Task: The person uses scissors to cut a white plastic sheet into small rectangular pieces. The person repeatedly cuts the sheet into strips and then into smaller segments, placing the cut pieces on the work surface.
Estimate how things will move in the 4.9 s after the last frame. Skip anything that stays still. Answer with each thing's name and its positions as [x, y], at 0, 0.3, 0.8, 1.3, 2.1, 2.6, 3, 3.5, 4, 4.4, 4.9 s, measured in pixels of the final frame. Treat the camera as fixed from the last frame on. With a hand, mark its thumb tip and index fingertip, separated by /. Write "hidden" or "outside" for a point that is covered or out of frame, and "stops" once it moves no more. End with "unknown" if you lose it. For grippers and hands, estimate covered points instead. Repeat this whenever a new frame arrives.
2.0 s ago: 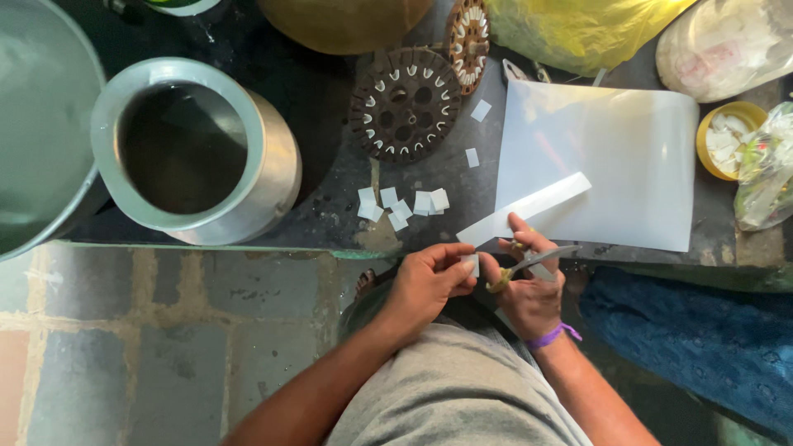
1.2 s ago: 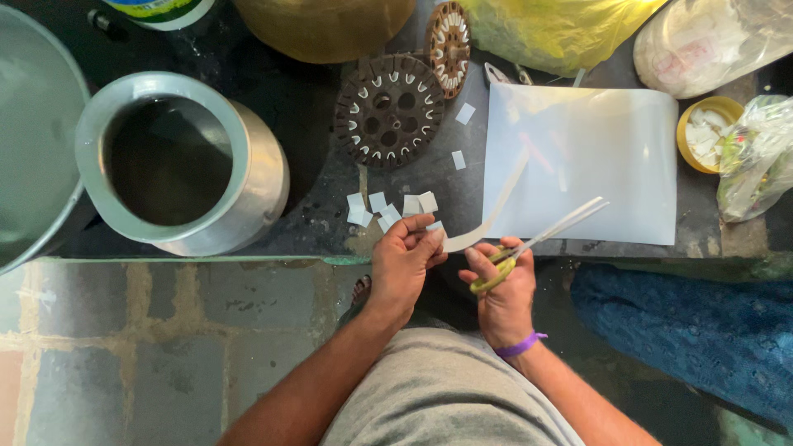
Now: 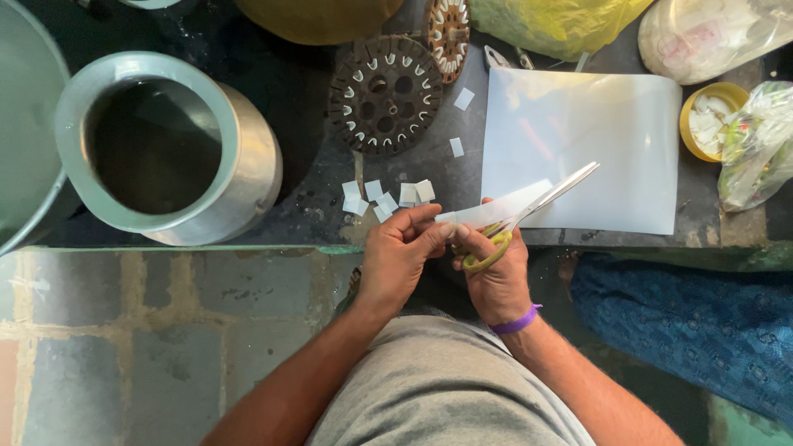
yellow-handled scissors: [514, 221] [521, 217] [521, 218] [508, 230] [467, 301] [449, 294] [450, 294] [449, 282] [447, 238] [449, 269] [456, 290]
white plastic strip: [493, 208] [495, 207] [498, 207] [497, 217] [492, 213] [493, 214] [494, 213] [494, 209] [523, 203] [513, 224] [525, 220]
small white plastic piece: [445, 221] [447, 221] [447, 218] [439, 225] [425, 229] [426, 229] [428, 229] [426, 228] [372, 202] [358, 215] [420, 234]
left hand: [446, 226]/[441, 209] [435, 222]/[446, 221] [444, 226]/[449, 221] [434, 232]/[437, 226] [422, 234]/[419, 231] [424, 232]/[422, 231] [425, 233]/[424, 232] [422, 233]/[422, 232] [370, 209]/[364, 199] [357, 216]/[344, 179] [415, 239]/[416, 231]
right hand: [465, 229]/[476, 204] [467, 225]/[484, 200] [466, 227]/[488, 200] [457, 233]/[477, 218] [454, 326]/[451, 303] [434, 317]/[430, 298] [436, 317]/[433, 301] [436, 304]/[436, 293] [476, 248]/[479, 218] [470, 255]/[470, 245] [471, 266]/[478, 258]

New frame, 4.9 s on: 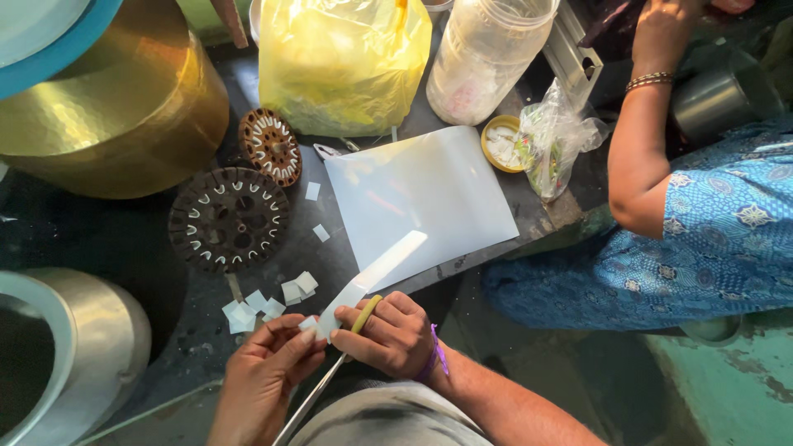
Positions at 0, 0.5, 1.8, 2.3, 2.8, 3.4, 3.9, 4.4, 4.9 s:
yellow-handled scissors: [332, 369] [340, 371] [405, 269] [398, 276] [398, 277] [429, 299] [391, 347] [377, 334] [380, 334]
white plastic strip: [369, 278] [366, 288] [364, 288] [361, 283] [362, 285] [385, 267] [384, 260] stops
small white plastic piece: [307, 325] [317, 334] hidden [337, 303] [340, 304] [337, 290] stops
left hand: [301, 332]/[304, 323] [310, 335]/[311, 321] [312, 311]/[333, 299] [335, 312]/[344, 300] [333, 312]/[342, 299] [332, 291]/[337, 288] [334, 290]/[339, 288] stops
right hand: [342, 339]/[338, 330] [344, 342]/[340, 339] [366, 312]/[381, 281] [363, 309]/[376, 282] [360, 309]/[375, 280] [386, 327]/[403, 298] [384, 374]/[379, 359] [369, 364]/[365, 349] [372, 364]/[369, 349]

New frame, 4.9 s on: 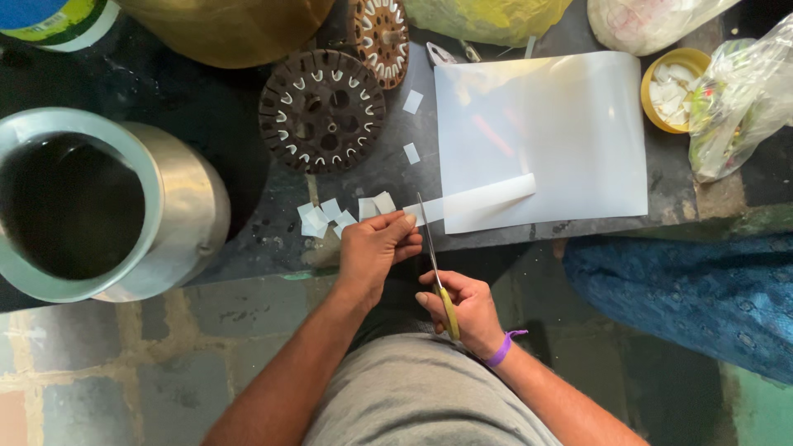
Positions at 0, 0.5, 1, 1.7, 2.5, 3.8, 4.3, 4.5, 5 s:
yellow-handled scissors: [436, 273] [435, 265] [443, 219] [448, 282] [469, 319] [507, 234] [499, 235] [496, 237] [494, 239]
white plastic strip: [471, 201] [470, 197] [493, 189] [487, 234] [480, 246] [472, 230] [470, 232] stops
small white plastic piece: [413, 216] [413, 216] [381, 254] [382, 259] [383, 267] [435, 250] stops
left hand: [410, 217]/[412, 217] [407, 218]/[410, 216] [376, 258]/[377, 250] [322, 268]/[333, 220] [385, 276]/[385, 241] [438, 250]/[443, 236] [426, 253]/[436, 251] stops
right hand: [421, 300]/[420, 283] [421, 292]/[421, 281] [443, 253]/[457, 203] [466, 276]/[451, 257] [472, 276]/[470, 282] [458, 262]/[478, 236] [451, 260]/[473, 238] stops

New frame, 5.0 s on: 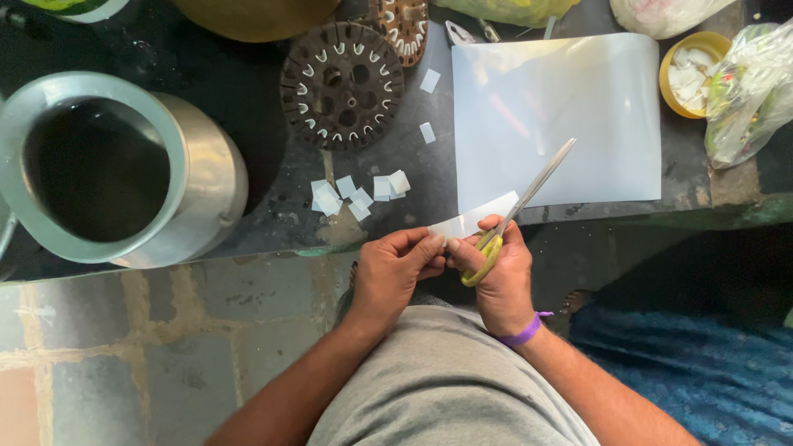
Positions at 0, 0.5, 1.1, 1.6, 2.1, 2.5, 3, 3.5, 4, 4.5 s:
yellow-handled scissors: [506, 223] [505, 223] [504, 222] [491, 265] [458, 282] [452, 244] [449, 255] [468, 236] [486, 169] [471, 211]
white plastic strip: [475, 218] [474, 218] [474, 216] [465, 189] [461, 167] [467, 174] [473, 181] [486, 179] stops
small white plastic piece: [440, 233] [439, 232] [438, 233] [420, 206] [408, 184] [413, 190] [421, 194] [421, 209] [400, 214] [433, 207]
left hand: [435, 239]/[443, 235] [433, 238]/[442, 230] [431, 239]/[438, 230] [417, 208]/[422, 204] [405, 187]/[408, 184] [409, 191]/[413, 189] [417, 197]/[421, 196] [417, 213]/[420, 209] [397, 215]/[395, 191] [413, 245]/[413, 191]
right hand: [460, 244]/[480, 224] [457, 243]/[480, 224] [456, 244]/[479, 223] [469, 290]/[468, 263] [449, 311]/[441, 286] [440, 266]/[434, 249] [434, 276]/[431, 260] [446, 257]/[454, 234] [473, 200]/[500, 179] [460, 242]/[486, 218]

